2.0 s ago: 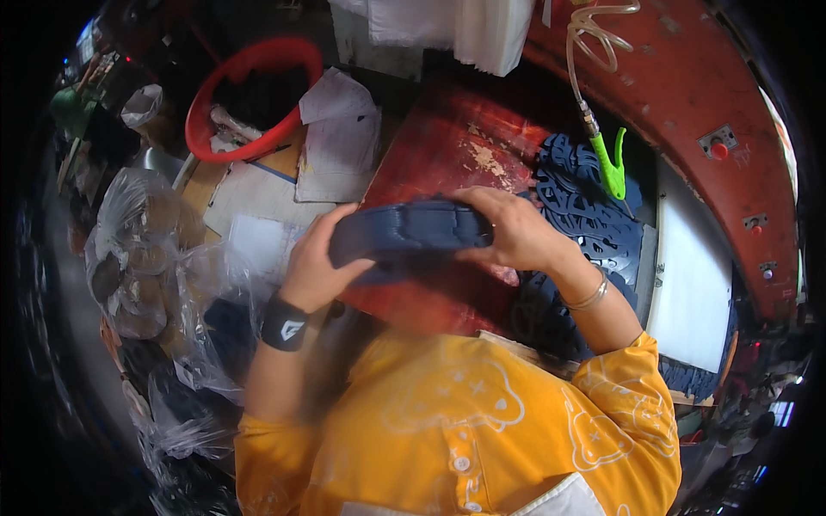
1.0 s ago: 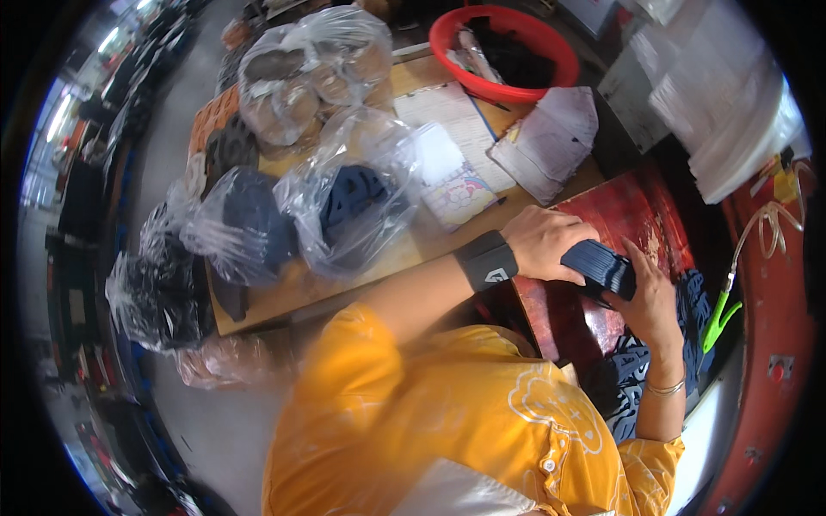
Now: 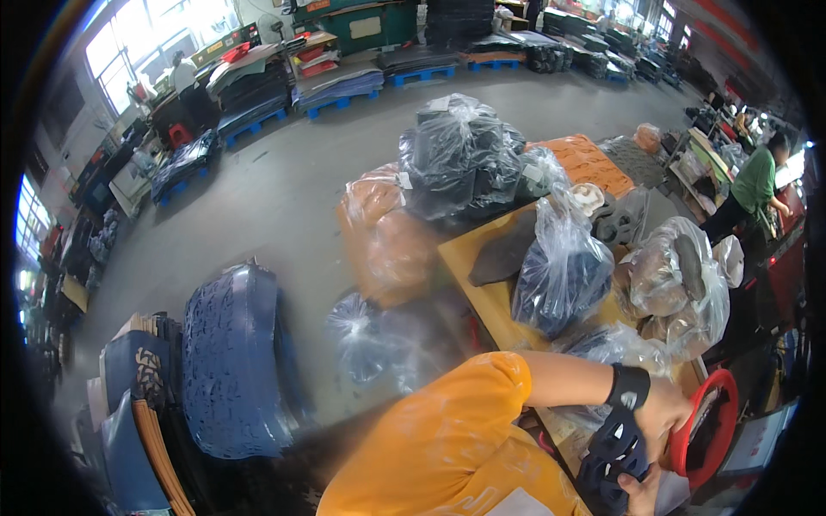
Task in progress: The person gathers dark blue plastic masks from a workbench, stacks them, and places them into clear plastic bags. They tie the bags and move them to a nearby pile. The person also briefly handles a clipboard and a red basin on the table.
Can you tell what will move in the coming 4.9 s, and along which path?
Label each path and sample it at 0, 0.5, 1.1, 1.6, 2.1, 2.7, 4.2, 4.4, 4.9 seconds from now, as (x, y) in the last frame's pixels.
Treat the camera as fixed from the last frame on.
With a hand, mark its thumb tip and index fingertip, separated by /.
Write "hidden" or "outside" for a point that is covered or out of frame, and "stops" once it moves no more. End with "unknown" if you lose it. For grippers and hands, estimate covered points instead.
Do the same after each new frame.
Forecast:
stack of dark blue cut-out pieces: (614, 458) (656, 430) (631, 378) (619, 396) (614, 392) (614, 391) hidden hidden hidden
clear plastic bag of blue pieces: (607, 361) (583, 371) (591, 383) (621, 387) (616, 385) (637, 377) (653, 495) (653, 495) hidden
left hand: (651, 457)/(670, 429) (581, 421)/(589, 401) (575, 475)/(576, 480) (606, 384)/(629, 361) (603, 350)/(608, 319) (620, 370)/(638, 355) (650, 460)/(660, 464) outside outside
right hand: (619, 480)/(643, 450) (673, 433)/(658, 424) (648, 367)/(634, 370) (632, 390)/(625, 384) (630, 386)/(623, 376) (617, 391)/(607, 384) (614, 495)/(628, 490) outside outside

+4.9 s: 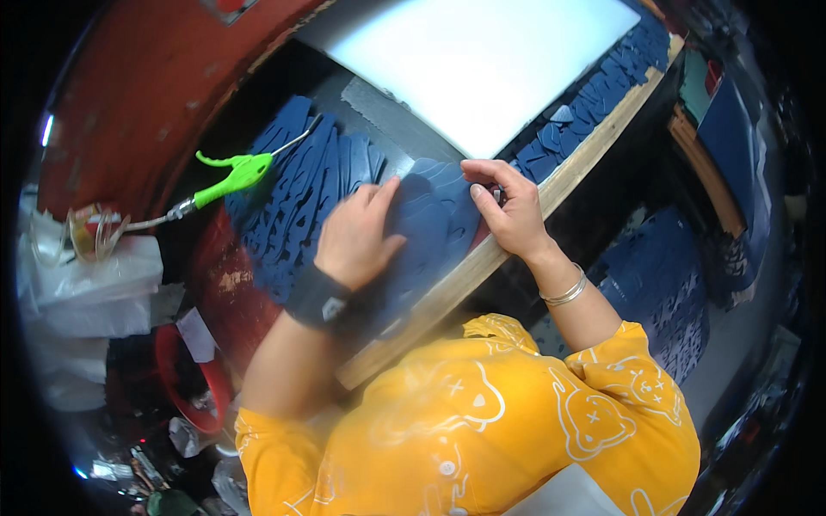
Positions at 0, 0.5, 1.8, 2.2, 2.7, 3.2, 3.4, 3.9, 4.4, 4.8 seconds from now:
stack of dark blue cut-out pieces: (294, 200) (294, 200) (248, 190) (288, 232) (286, 279) (246, 264) (247, 268) (243, 299) (185, 319) (183, 338)
green air blow gun: (239, 175) (239, 175) (278, 2) (244, 41) (157, 130) (206, 183) stops
left hand: (390, 232)/(390, 175) (382, 210)/(388, 172) (224, 164)/(236, 136) (264, 194)/(272, 159) (256, 223)/(248, 182) (223, 266)/(224, 223) (229, 276)/(220, 231) (214, 290)/(226, 265) (183, 346)/(174, 326) (204, 400)/(176, 376)
right hand: (476, 188)/(464, 166) (486, 186)/(475, 168) outside/(204, 3) (184, 40)/(199, 61) (129, 163)/(139, 163) (244, 244)/(237, 186) (224, 249)/(222, 234) (220, 286)/(192, 272) (228, 339)/(188, 287) (190, 326)/(162, 311)

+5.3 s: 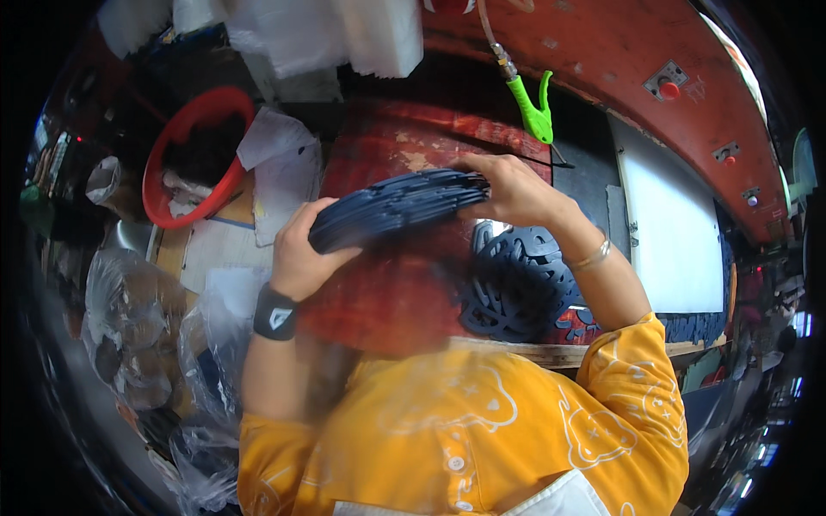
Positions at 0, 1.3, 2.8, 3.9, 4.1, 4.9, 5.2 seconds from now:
stack of dark blue cut-out pieces: (398, 209) (390, 212) (367, 197) (393, 234) (397, 230) (393, 209) (391, 203)
left hand: (353, 253)/(338, 207) (369, 250)/(343, 183) (342, 198)/(352, 196) (354, 275)/(326, 210) (363, 266)/(336, 200) (371, 249)/(345, 189) (371, 239)/(348, 185)
right hand: (473, 227)/(447, 155) (419, 237)/(434, 143) (420, 286)/(410, 260) (440, 261)/(441, 157) (443, 262)/(446, 164) (427, 238)/(434, 146) (420, 226)/(423, 162)

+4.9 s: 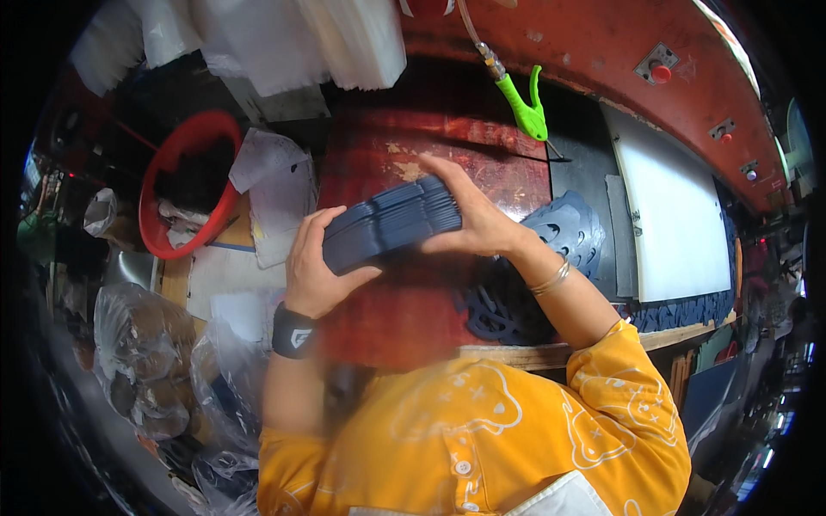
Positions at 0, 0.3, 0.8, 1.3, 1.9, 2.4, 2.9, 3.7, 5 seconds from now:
stack of dark blue cut-out pieces: (391, 224) (388, 219) (373, 250) (343, 263) (247, 400) (246, 383) (248, 399) hidden hidden
stack of dark blue cut-out pieces: (549, 252) (549, 252) (549, 252) (549, 252) (549, 252) (549, 252) (549, 252) (549, 252) (532, 265)
clear plastic bag of blue pieces: (226, 374) (226, 374) (226, 374) (226, 374) (238, 434) (240, 426) (223, 440) hidden (296, 409)
left hand: (372, 267)/(340, 209) (371, 256)/(343, 205) (362, 275)/(337, 232) (255, 341)/(203, 350) (300, 397)/(292, 369) (327, 434)/(305, 412) (297, 445)/(276, 434) (529, 209)/(523, 182) (462, 280)/(466, 234)
right hand: (428, 251)/(426, 156) (420, 239)/(416, 174) (416, 247)/(384, 203) (348, 269)/(307, 222) (220, 398)/(241, 400) (228, 379)/(239, 381) (227, 396)/(229, 383) (575, 298)/(613, 281) (569, 287)/(573, 238)

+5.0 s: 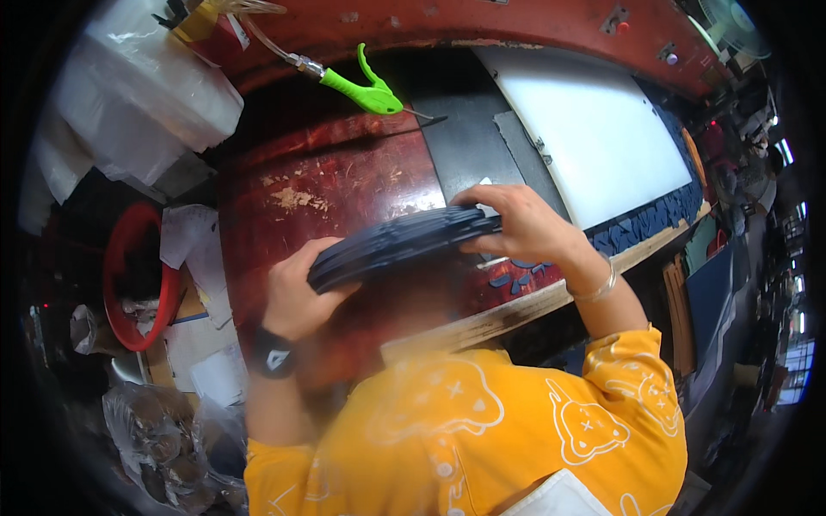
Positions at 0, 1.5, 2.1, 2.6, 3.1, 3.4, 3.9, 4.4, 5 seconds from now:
stack of dark blue cut-out pieces: (404, 245) (380, 230) (375, 233) (361, 220) (349, 219) (341, 214) (354, 206) (364, 226) (366, 215)
left hand: (354, 282)/(338, 238) (355, 274)/(330, 225) (346, 269)/(319, 220) (346, 262)/(319, 219) (348, 265)/(321, 222) (311, 215)/(304, 197) (314, 217)/(310, 192) (325, 270)/(305, 218) (343, 264)/(308, 207)
right hand: (468, 249)/(453, 197) (426, 246)/(402, 180) (415, 239)/(405, 187) (405, 245)/(396, 200) (376, 237)/(374, 220) (386, 271)/(381, 259) (403, 254)/(394, 237) (413, 239)/(383, 168) (407, 243)/(399, 155)

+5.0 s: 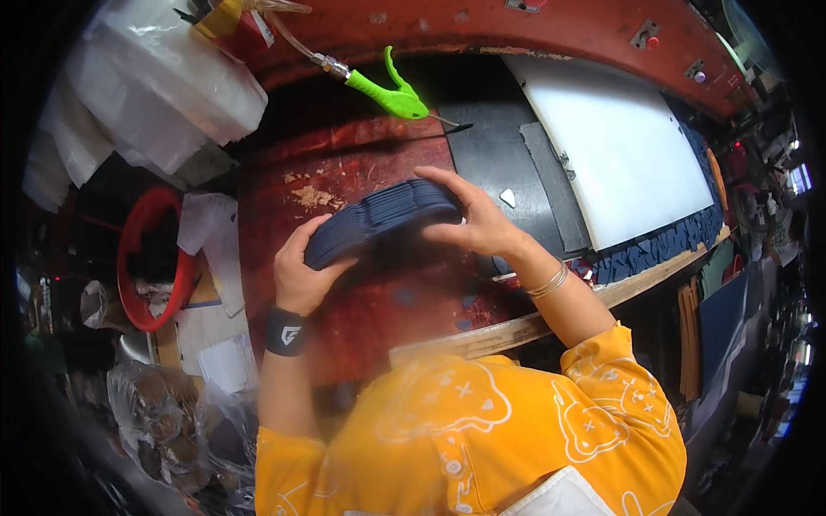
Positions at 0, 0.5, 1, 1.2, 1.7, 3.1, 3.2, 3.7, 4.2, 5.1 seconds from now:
stack of dark blue cut-out pieces: (385, 219) (389, 235) (376, 217) (375, 217) (373, 223) (331, 250) (330, 250) (259, 329) (240, 483) (271, 481)
clear plastic bag of blue pieces: (226, 426) (226, 426) (226, 426) (226, 426) (226, 426) (226, 426) (226, 426) (226, 426) (269, 444) (274, 491)
left hand: (359, 266)/(327, 207) (360, 272)/(334, 211) (336, 251)/(314, 202) (335, 258)/(310, 216) (350, 265)/(319, 227) (323, 274)/(289, 239) (324, 272)/(293, 243) (211, 397)/(182, 397) (314, 467)/(295, 470) outside
right hand: (424, 251)/(422, 161) (425, 249)/(422, 165) (422, 240)/(415, 168) (412, 244)/(419, 160) (408, 231)/(412, 180) (385, 247)/(365, 206) (381, 250)/(353, 204) (265, 342)/(240, 306) (224, 486)/(240, 482) (241, 484)/(254, 488)

